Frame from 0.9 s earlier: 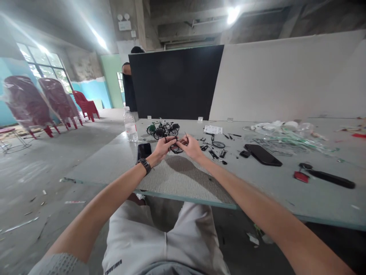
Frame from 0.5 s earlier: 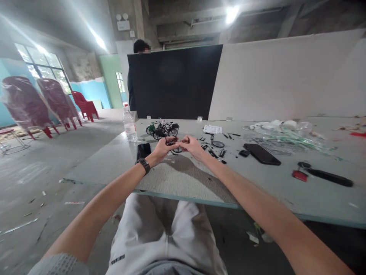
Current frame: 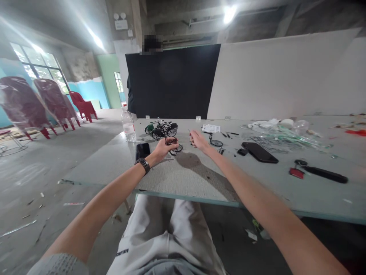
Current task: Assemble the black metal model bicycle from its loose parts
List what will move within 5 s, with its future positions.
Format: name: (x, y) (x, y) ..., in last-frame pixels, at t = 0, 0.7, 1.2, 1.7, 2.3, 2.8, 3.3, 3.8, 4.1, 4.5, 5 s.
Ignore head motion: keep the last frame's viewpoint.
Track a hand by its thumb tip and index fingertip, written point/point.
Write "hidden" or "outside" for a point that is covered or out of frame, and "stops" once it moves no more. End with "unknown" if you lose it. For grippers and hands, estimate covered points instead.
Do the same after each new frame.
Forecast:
small black bicycle part: hidden hidden hidden hidden hidden (188, 141) (183, 133) (170, 136) (171, 137) (170, 137) hidden
left hand: (180, 145)/(178, 142) (179, 142)/(176, 141) (179, 141)/(176, 142) (180, 142)/(177, 143) (180, 142)/(177, 143) (180, 142)/(176, 143) (173, 139)/(171, 139) (170, 140)/(168, 138) (170, 140)/(168, 138) (167, 140)/(167, 138) (166, 140)/(166, 139)
right hand: (188, 129)/(191, 138) (199, 137)/(196, 139) (194, 140)/(192, 141) (191, 141)/(188, 141) (193, 142)/(188, 141) (192, 141)/(188, 140) (184, 133)/(182, 134) (172, 136)/(170, 140) (172, 137)/(170, 141) stops

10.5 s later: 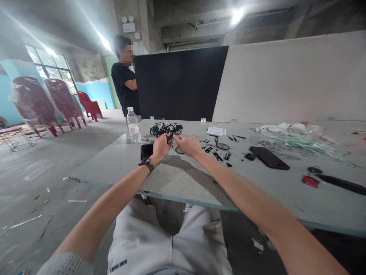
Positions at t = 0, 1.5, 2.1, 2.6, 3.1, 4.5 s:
right hand: (179, 141)/(175, 139) (173, 136)/(176, 141) (204, 134)/(203, 135) (209, 148)/(214, 146) unknown

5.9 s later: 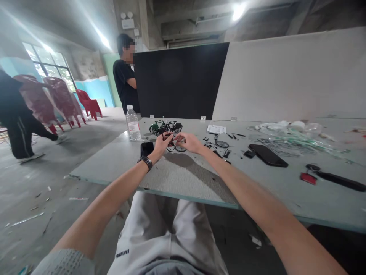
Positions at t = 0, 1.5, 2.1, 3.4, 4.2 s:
right hand: (175, 143)/(175, 141) (177, 140)/(175, 140) (177, 141)/(175, 141) (178, 136)/(178, 138) (178, 136)/(179, 138)

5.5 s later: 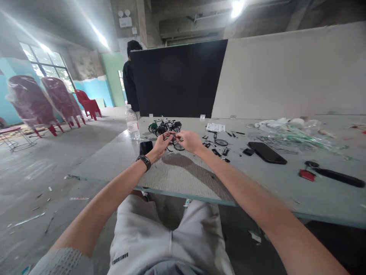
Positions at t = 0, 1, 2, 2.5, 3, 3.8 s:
black model bicycle frame: (169, 139) (170, 140) (173, 143) stops
small screwdriver: (176, 135) (177, 137) (181, 136) (194, 134) (192, 147) (193, 149)
left hand: (175, 135)/(175, 134) (175, 135)/(175, 133) (179, 139)/(178, 136) (179, 140)/(181, 140) (179, 141)/(180, 140) (177, 140)/(178, 140)
right hand: (177, 139)/(177, 141) (174, 139)/(177, 144) (176, 139)/(177, 142) (190, 137)/(190, 136) (188, 147)/(190, 147) (206, 143)/(204, 141)

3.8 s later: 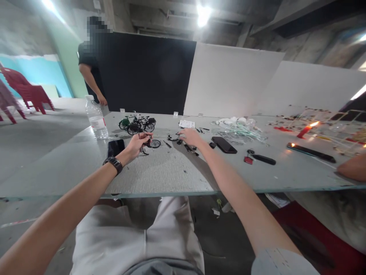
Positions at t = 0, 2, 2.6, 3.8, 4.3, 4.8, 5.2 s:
spoked model bicycle wheel: (154, 144) hidden (156, 145) (154, 151) stops

